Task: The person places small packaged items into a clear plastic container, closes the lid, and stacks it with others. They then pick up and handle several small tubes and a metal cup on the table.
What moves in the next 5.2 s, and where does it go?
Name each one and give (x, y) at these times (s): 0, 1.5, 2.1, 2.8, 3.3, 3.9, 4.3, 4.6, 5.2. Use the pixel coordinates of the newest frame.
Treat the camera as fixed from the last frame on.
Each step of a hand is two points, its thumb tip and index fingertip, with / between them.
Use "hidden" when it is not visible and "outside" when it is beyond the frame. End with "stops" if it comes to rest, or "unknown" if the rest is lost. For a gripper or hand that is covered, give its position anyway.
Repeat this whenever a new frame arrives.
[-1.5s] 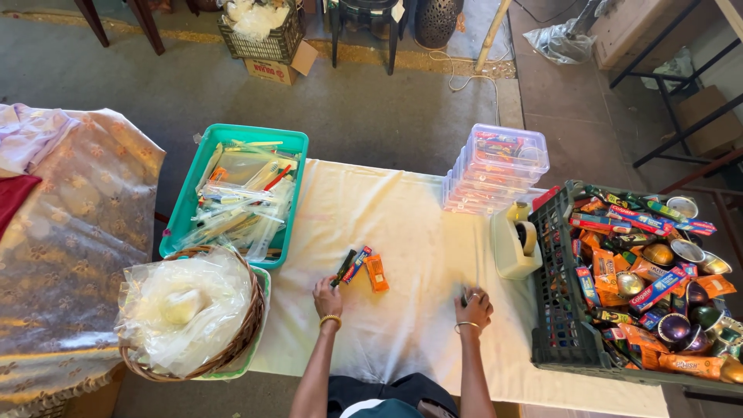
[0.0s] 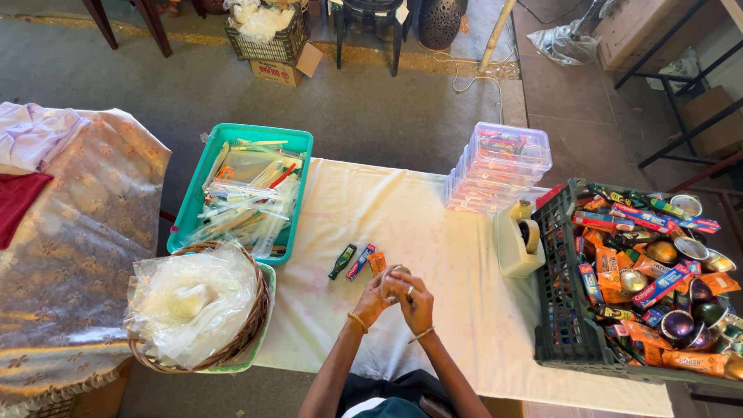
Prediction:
left hand: (387, 273)/(396, 265) (384, 268)/(392, 261) (386, 273)/(397, 268) (390, 278)/(398, 272) (388, 273)/(398, 277) (383, 265)/(394, 267) (382, 269)/(393, 273) (389, 273)/(396, 294) (391, 275)/(397, 274)
right hand: (395, 285)/(391, 276) (410, 281)/(409, 271) (408, 281)/(406, 270) (400, 282)/(399, 274) (405, 277)/(404, 268) stops

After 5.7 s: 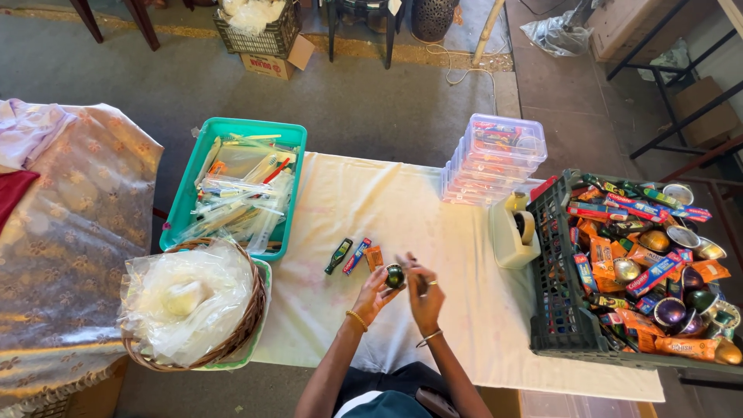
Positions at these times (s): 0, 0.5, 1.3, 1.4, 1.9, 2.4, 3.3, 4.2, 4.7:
small brown cloth: (410, 268) (399, 264) (398, 270) (397, 276) (395, 271) (380, 267) (392, 266) (395, 270) (393, 264)
left hand: (383, 271)/(386, 269) (399, 283)/(401, 269) (397, 292)/(395, 270) (401, 296)/(399, 278) (395, 294)/(398, 269) (389, 288)/(387, 273) (395, 289)/(391, 272) stops
right hand: (409, 274)/(414, 268) (408, 269)/(402, 255) (399, 275)/(403, 272) (393, 277)/(396, 269) (405, 272)/(396, 266) (385, 279)/(383, 261) (402, 274)/(399, 259) (405, 273)/(391, 277) (400, 272)/(394, 260)

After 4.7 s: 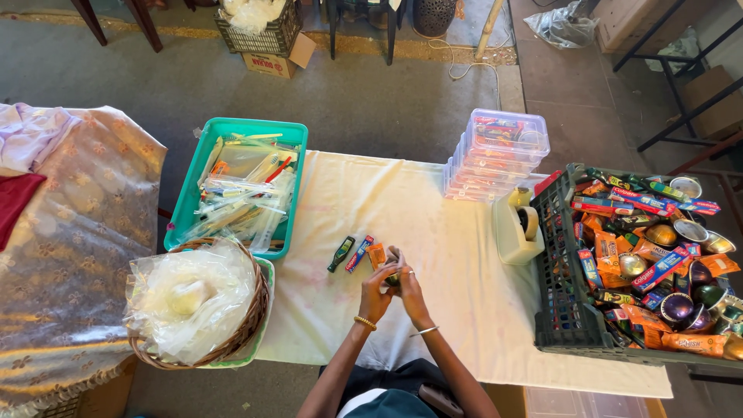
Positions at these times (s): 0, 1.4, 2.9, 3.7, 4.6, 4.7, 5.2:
small brown cloth: (395, 260) (400, 263) (402, 268) (402, 274) (405, 269) (404, 265) (393, 268)
left hand: (396, 285)/(395, 265) (379, 268)/(386, 256) (396, 280)/(397, 259) (393, 277)/(398, 271) (402, 291)/(403, 268) (400, 289)/(400, 264) (378, 262)/(393, 271)
right hand: (401, 268)/(395, 256) (402, 278)/(401, 265) (404, 269)/(403, 255) (409, 267)/(396, 265) (408, 270)/(408, 261) (408, 268)/(406, 258) (394, 282)/(394, 262)

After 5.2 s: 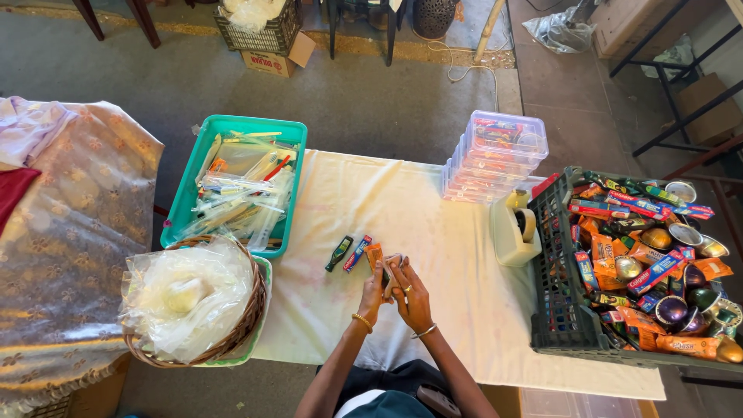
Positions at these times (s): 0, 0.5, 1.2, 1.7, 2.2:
small dark green metal cup: (387, 278) (399, 279) (391, 282) (362, 266) (362, 264)
small brown cloth: (394, 268) (401, 268) (397, 288) (463, 283) (463, 283)
left hand: (379, 263)/(393, 272) (400, 290)/(402, 271) (392, 294)/(396, 269) (362, 275)/(356, 273) (324, 260)/(322, 255)
right hand: (395, 283)/(395, 263) (418, 268)/(400, 257) (401, 273)/(389, 271) (466, 273)/(496, 267) (404, 291)/(401, 289)

